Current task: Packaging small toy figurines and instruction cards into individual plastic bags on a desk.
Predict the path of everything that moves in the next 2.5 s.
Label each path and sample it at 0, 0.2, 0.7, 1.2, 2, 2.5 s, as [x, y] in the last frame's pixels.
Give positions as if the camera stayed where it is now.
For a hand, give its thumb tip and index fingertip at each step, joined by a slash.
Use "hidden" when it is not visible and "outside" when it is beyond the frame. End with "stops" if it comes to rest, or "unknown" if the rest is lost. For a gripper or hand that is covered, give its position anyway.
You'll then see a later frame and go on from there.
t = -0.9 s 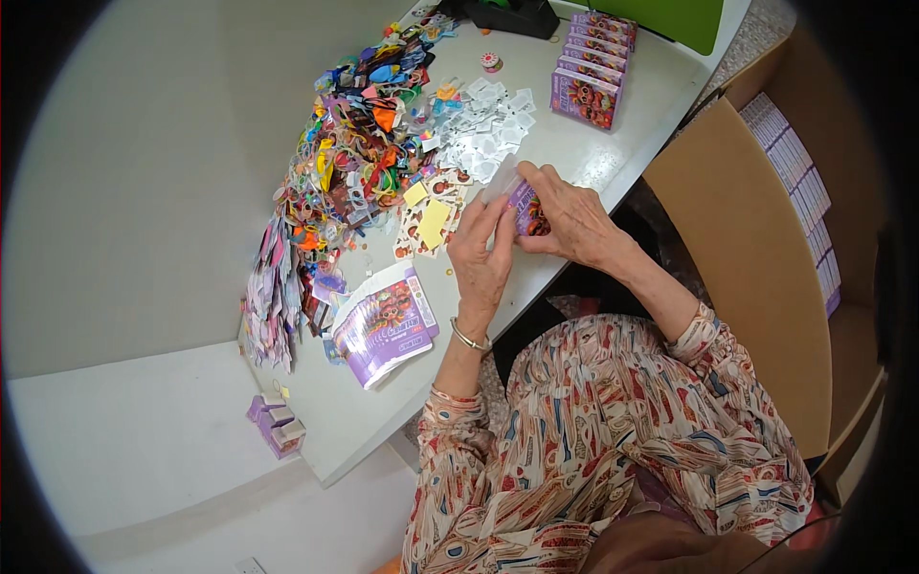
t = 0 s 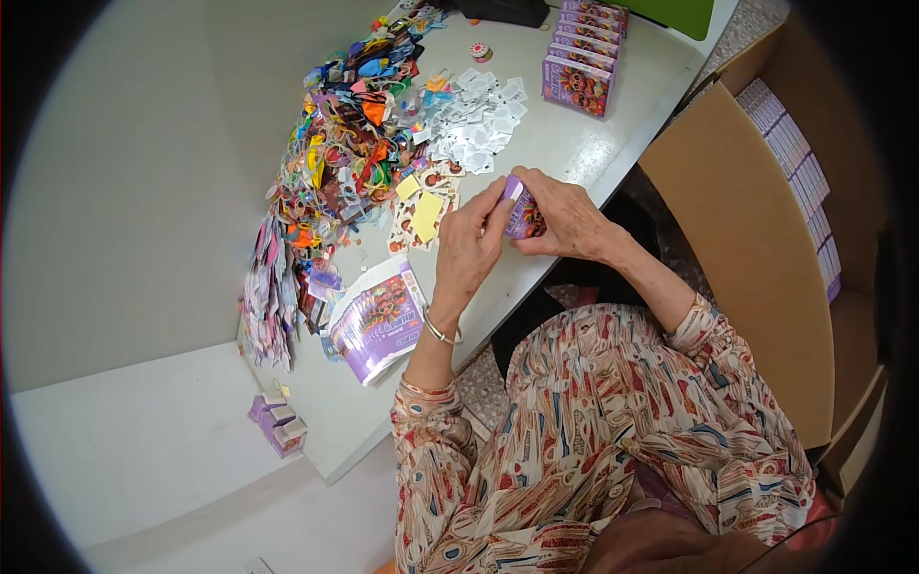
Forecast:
small purple toy box: [527, 210] [523, 214] [523, 206] [523, 209] [573, 99] [581, 115]
left hand: [508, 204]/[506, 182] [500, 206]/[501, 185] [520, 224]/[503, 179] [504, 223]/[497, 202] [541, 208]/[535, 188] [588, 173]/[580, 152]
right hand: [523, 236]/[517, 171] [526, 241]/[514, 180] [520, 237]/[513, 170] [518, 237]/[515, 169] [570, 121]/[555, 65] [560, 73]/[566, 24]

